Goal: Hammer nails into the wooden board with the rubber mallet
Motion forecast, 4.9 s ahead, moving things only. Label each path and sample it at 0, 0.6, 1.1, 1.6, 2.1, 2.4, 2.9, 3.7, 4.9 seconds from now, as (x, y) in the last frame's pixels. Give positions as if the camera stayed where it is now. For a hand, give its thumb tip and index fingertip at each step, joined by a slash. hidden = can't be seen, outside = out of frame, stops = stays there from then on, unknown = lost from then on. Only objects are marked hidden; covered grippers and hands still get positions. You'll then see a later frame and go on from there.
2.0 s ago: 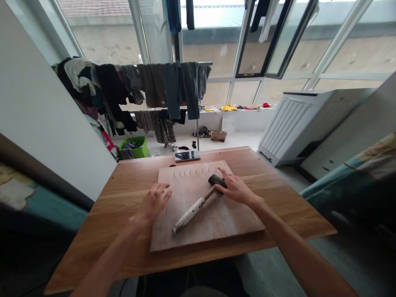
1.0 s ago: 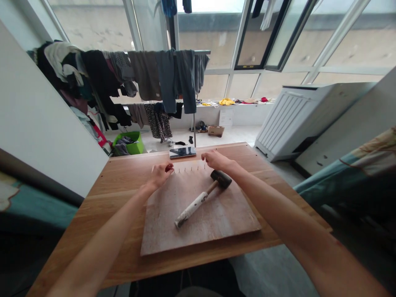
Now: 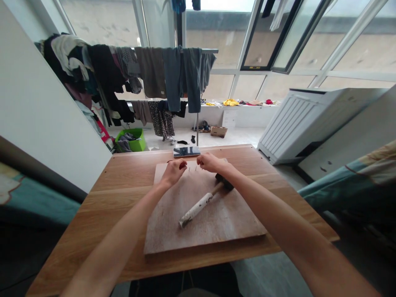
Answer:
square wooden board: (200, 203) (200, 203) (200, 203) (200, 203) (200, 203) (199, 200) (170, 202) (130, 204) (192, 204)
left hand: (186, 167)/(188, 166) (189, 169)/(193, 165) (187, 177)/(190, 175) (182, 179)/(187, 175) (160, 221)/(166, 211) (162, 238)/(168, 221) (134, 234)/(138, 221) (86, 236)/(86, 226) (180, 228)/(178, 216)
right hand: (202, 166)/(197, 166) (191, 171)/(190, 166) (189, 175)/(189, 177) (192, 174)/(187, 179) (231, 177)/(229, 171) (243, 200)/(244, 192) (213, 204)/(216, 193) (173, 220)/(169, 210) (240, 212)/(236, 206)

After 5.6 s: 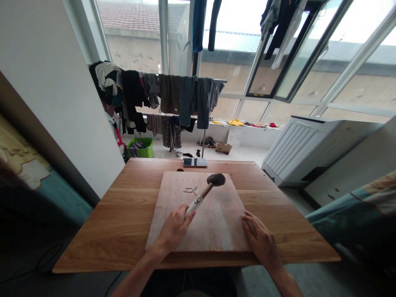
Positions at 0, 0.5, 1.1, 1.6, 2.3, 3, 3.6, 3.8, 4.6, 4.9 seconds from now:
rubber mallet with white handle: (200, 199) (161, 194) (159, 198) (158, 199) (159, 199) (157, 198) (162, 194) stops
left hand: (193, 210)/(192, 216) (157, 206)/(153, 218) (156, 210)/(154, 219) (155, 211)/(157, 217) (156, 214)/(156, 219) (154, 214)/(155, 218) (160, 209)/(157, 218) (158, 210)/(157, 217) (159, 211)/(159, 211) (159, 210)/(160, 213)
right hand: (245, 222)/(241, 217) (240, 221)/(238, 213) (215, 201)/(210, 197) (186, 189)/(182, 193) (177, 179)/(175, 178) (177, 181)/(174, 175) (179, 183)/(177, 169) (177, 182)/(176, 170) (181, 179)/(179, 168) (190, 182)/(189, 181)

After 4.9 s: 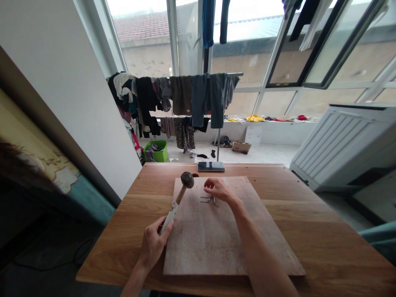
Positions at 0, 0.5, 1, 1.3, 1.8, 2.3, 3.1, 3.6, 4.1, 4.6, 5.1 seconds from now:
rubber mallet with white handle: (176, 204) (176, 203) (177, 204) (176, 204) (182, 199) (185, 200) (166, 202) (154, 205) (176, 204) (189, 202) (191, 201)
left hand: (174, 221)/(174, 222) (173, 220)/(174, 223) (173, 221)/(175, 224) (173, 221)/(175, 223) (178, 217)/(179, 217) (181, 215)/(181, 219) (177, 217)/(171, 219) (164, 210)/(162, 218) (181, 214)/(178, 213) (194, 210)/(191, 213) (196, 209)/(193, 212)
right hand: (205, 188)/(204, 188) (200, 192)/(199, 192) (198, 183)/(196, 181) (198, 185)/(195, 184) (198, 186)/(195, 177) (198, 187)/(196, 177) (206, 205)/(199, 203) (204, 184)/(201, 182) (203, 187)/(199, 178) (203, 187)/(200, 175) (207, 187)/(203, 182)

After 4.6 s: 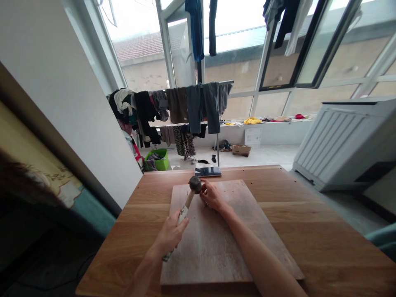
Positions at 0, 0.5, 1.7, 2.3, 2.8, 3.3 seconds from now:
right hand: (201, 193)/(197, 181) (205, 193)/(200, 188) (205, 199)/(205, 200) (206, 192)/(203, 193) (205, 193)/(201, 188) (206, 192)/(201, 183)

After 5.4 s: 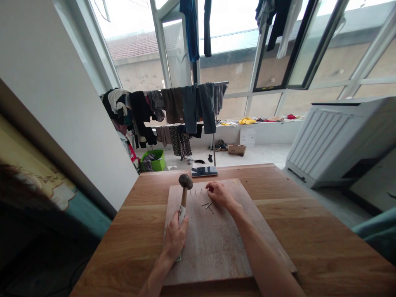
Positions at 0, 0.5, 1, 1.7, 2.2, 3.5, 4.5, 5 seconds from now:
small metal nail: hidden hidden hidden hidden hidden (207, 203) (214, 188) (214, 189)
right hand: (210, 191)/(205, 191) (209, 191)/(204, 186) (210, 191)/(206, 181) (209, 191)/(209, 190) (206, 214)/(208, 217) (211, 206)/(211, 211) (216, 190)/(213, 189) (215, 191)/(212, 183)

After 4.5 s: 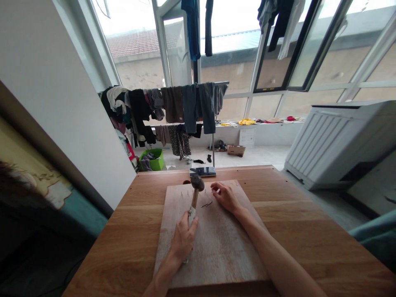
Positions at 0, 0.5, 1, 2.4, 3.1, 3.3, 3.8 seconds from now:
rubber mallet with white handle: (192, 210) (193, 209) (204, 207) (196, 206) (196, 206) (197, 206) (209, 203)
left hand: (198, 217)/(197, 218) (199, 217)/(197, 217) (208, 217)/(208, 217) (202, 212)/(201, 214) (203, 212)/(202, 215) (203, 212)/(202, 215) (214, 211)/(214, 214)
right hand: (214, 191)/(211, 190) (213, 192)/(210, 184) (215, 193)/(211, 180) (218, 188)/(216, 188) (221, 191)/(218, 192) (220, 191)/(216, 188) (221, 191)/(217, 182)

